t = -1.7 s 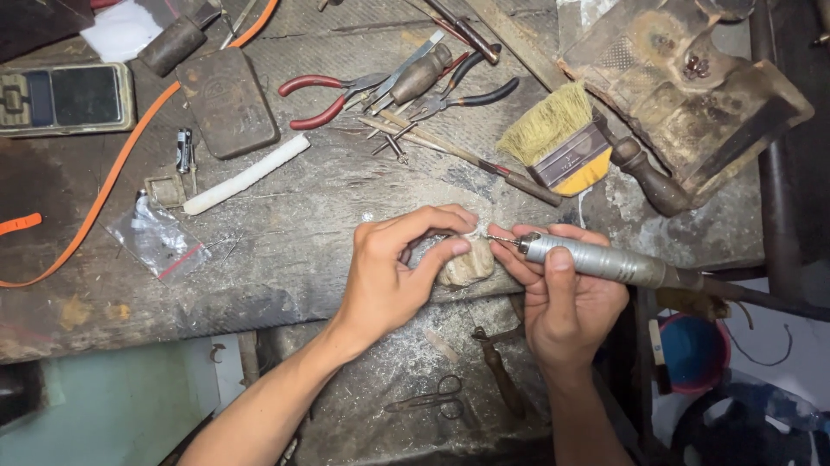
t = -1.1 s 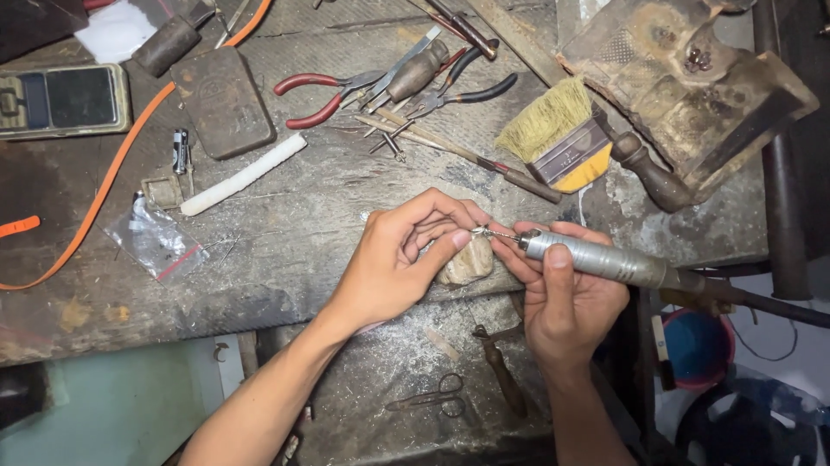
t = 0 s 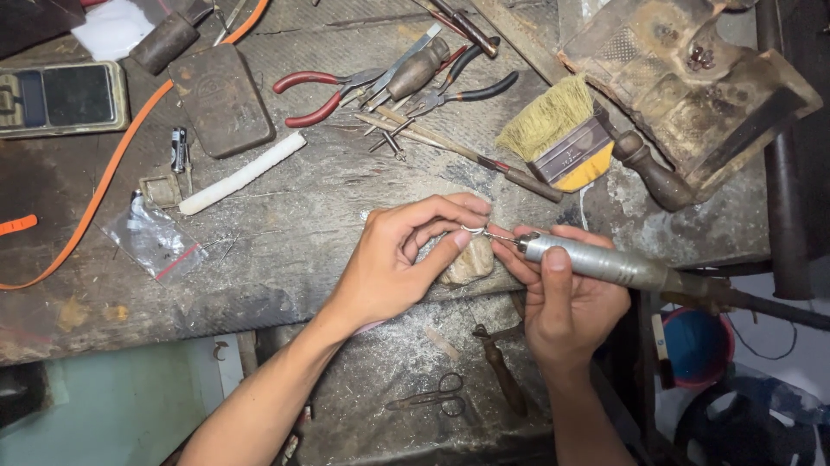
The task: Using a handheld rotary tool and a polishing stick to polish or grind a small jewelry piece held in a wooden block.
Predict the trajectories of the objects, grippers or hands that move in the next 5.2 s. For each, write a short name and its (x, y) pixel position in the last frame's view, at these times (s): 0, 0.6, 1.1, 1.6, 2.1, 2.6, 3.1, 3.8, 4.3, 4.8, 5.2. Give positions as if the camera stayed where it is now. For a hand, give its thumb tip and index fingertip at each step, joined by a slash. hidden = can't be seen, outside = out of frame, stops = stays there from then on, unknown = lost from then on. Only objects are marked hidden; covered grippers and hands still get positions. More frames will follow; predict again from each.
silver rotary tool handpiece: (599, 263) (598, 262) (597, 261) (598, 263) (619, 270) (641, 275) (633, 285) (633, 291) (641, 291) (629, 286) (619, 280)
small silver ring: (473, 230) (476, 231) (478, 232) (477, 232) (473, 230) (454, 224) (405, 240) stops
white polishing stick: (243, 173) (243, 173) (243, 173) (243, 173) (243, 173) (243, 173) (243, 173) (243, 173) (243, 173) (243, 173) (260, 157)
left hand: (465, 237)/(482, 225) (470, 239)/(470, 240) (466, 235)/(452, 248) (467, 234)/(454, 247) (467, 233)/(464, 238) (451, 238)/(450, 213) (407, 290)/(406, 280) (467, 379)/(479, 372) (438, 365)/(474, 365) (342, 261)/(356, 267) (237, 185)/(239, 153)
right hand: (555, 253)/(558, 229) (539, 245)/(550, 223) (520, 239)/(537, 218) (521, 241)/(535, 220) (555, 248)/(565, 229) (593, 264)/(622, 236) (583, 279)/(625, 249) (585, 288)/(624, 267) (595, 288)/(629, 268) (583, 284)/(620, 263) (570, 277)/(615, 255)

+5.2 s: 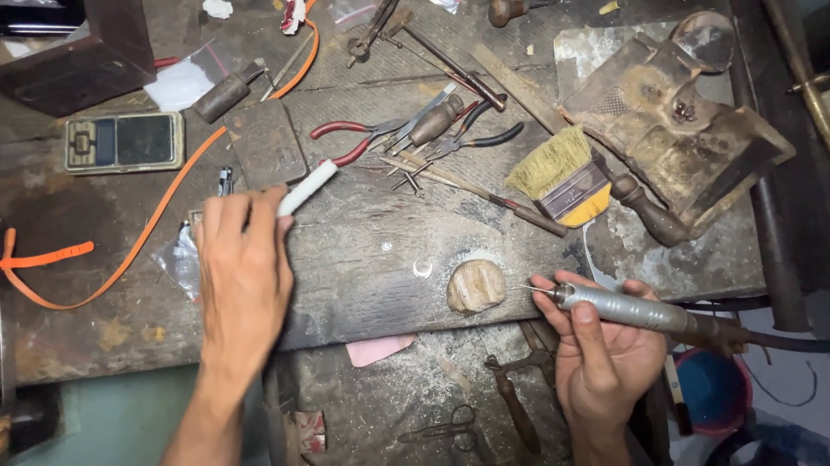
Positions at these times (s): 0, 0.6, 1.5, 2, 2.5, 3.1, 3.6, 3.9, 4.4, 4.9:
silver rotary tool handpiece: (622, 308) (585, 318) (609, 306) (598, 305) (601, 298) (599, 297) (594, 294) (596, 294) (610, 294) (603, 292)
small silver ring: (423, 268) (423, 268) (454, 259) (480, 261) (480, 262) (480, 264) (481, 262) (481, 264) (482, 262) (478, 253)
white polishing stick: (298, 194) (463, 305) (296, 229) stops
left hand: (280, 217)/(283, 190) (460, 323)/(463, 303) (454, 264)/(462, 236) (485, 279)/(497, 255) (483, 281)/(494, 251) (492, 286)/(494, 256) (475, 269)/(488, 259) (475, 270)/(489, 261) (477, 269)/(486, 262) (465, 243)/(495, 241)
right hand: (577, 305)/(618, 284) (541, 317)/(561, 288) (606, 303)/(618, 275) (587, 305)/(604, 271) (589, 297)/(603, 264) (600, 293)/(599, 267) (573, 296)/(588, 267) (566, 300)/(587, 269) (580, 293)/(593, 272) (577, 291)/(589, 271)

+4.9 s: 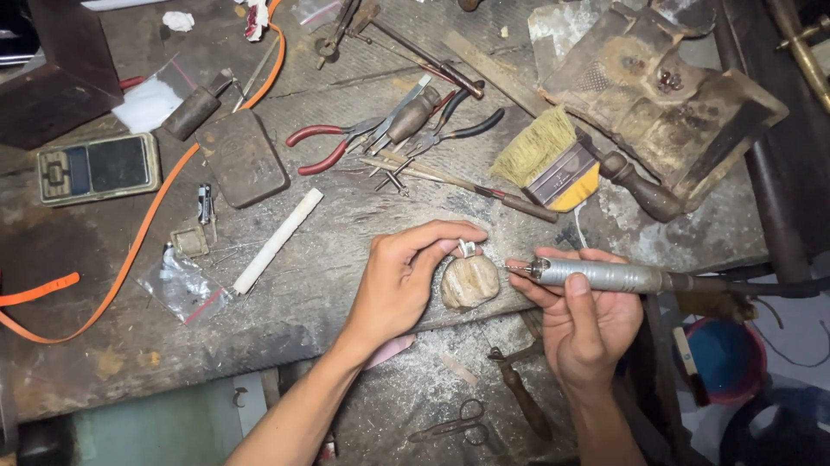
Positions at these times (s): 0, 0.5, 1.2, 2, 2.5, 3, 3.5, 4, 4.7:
left hand: (450, 239)/(481, 234) (453, 236)/(484, 237) (455, 235)/(484, 234) (458, 235)/(485, 232) (455, 234)/(482, 231) (454, 235)/(482, 231) (462, 244)/(474, 231) (470, 265)/(475, 261) (472, 261)/(467, 268)
right hand: (571, 277)/(581, 254) (570, 280)/(582, 255) (568, 279)/(583, 255) (566, 277)/(582, 253) (567, 278)/(582, 252) (565, 276)/(581, 252) (569, 269)/(586, 239) (557, 266)/(581, 249) (552, 267)/(582, 256)

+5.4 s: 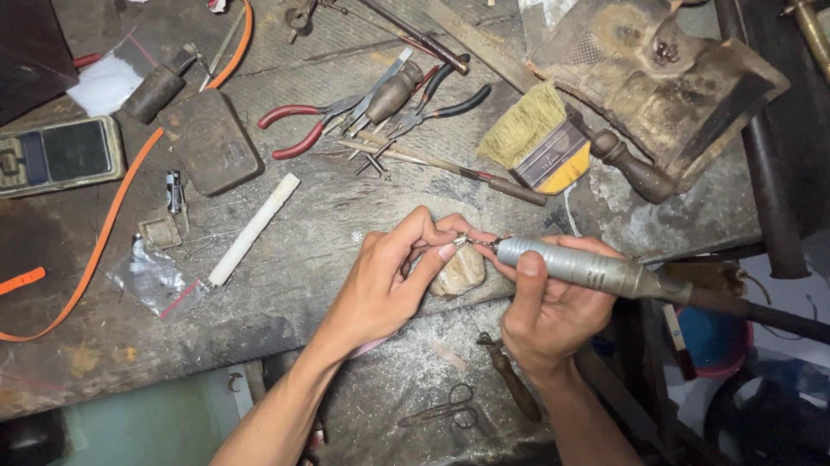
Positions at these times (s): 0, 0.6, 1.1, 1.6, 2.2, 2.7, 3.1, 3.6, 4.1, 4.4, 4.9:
right hand: (530, 254)/(561, 243) (520, 252)/(556, 244) (521, 252)/(557, 242) (518, 251)/(557, 242) (515, 250)/(548, 240) (508, 251)/(543, 240) (511, 248)/(537, 237) (542, 254)/(543, 233) (528, 256)/(553, 240) (526, 252)/(550, 239) (505, 255)/(533, 237)

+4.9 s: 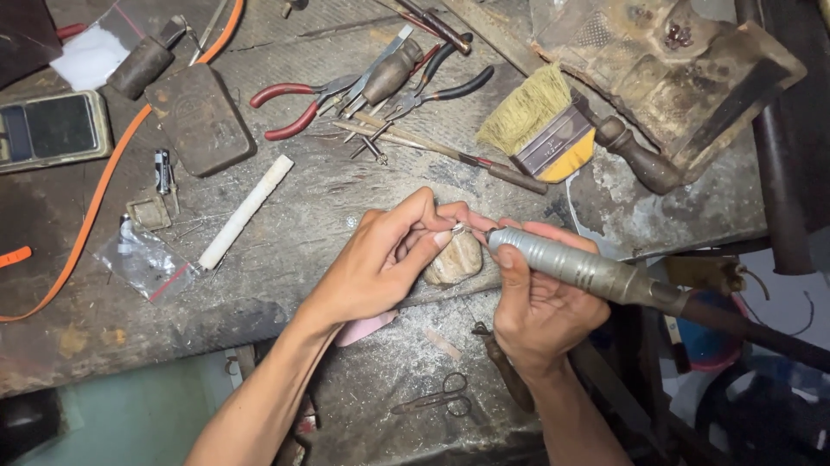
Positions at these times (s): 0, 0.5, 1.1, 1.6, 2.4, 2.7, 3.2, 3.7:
silver rotary tool handpiece: (568, 264) (567, 261) (566, 256) (572, 251) (568, 253) (569, 251) (577, 250) (566, 253)
right hand: (503, 245)/(532, 227) (498, 242)/(525, 225) (494, 243)/(519, 220) (509, 239)/(525, 220) (491, 241)/(512, 219) (491, 242)/(513, 219) (507, 238)/(522, 221) (490, 243)/(512, 219)

